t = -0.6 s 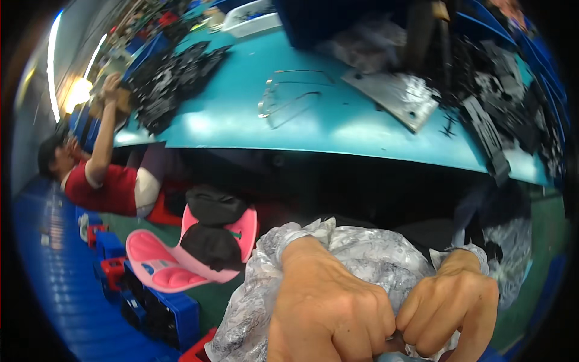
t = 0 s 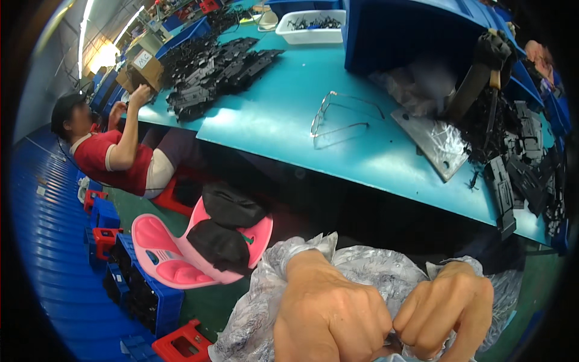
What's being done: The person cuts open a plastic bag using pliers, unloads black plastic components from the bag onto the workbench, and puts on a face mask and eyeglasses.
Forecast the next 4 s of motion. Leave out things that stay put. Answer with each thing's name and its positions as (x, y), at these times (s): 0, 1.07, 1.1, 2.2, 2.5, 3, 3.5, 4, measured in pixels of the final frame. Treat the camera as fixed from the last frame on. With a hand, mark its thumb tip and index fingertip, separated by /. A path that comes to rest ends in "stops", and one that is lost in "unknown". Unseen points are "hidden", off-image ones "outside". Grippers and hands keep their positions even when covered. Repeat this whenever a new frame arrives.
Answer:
thin metal-framed eyeglasses: (329, 115) (329, 115) (329, 115) (329, 115) (329, 115) (411, 153) (445, 198) (481, 260)
left hand: outside outside/(416, 353) outside/(418, 350) (419, 198)/(424, 180) (334, 129)/(330, 119) (404, 158)/(400, 149) (467, 213)/(456, 194) (494, 331)/(492, 285)
right hand: (477, 361)/outside (491, 319)/(469, 321) (491, 315)/(470, 318) (467, 254)/(466, 249) (447, 212)/(444, 213) (440, 168)/(446, 143) (488, 207)/(488, 206) (503, 287)/(505, 264)

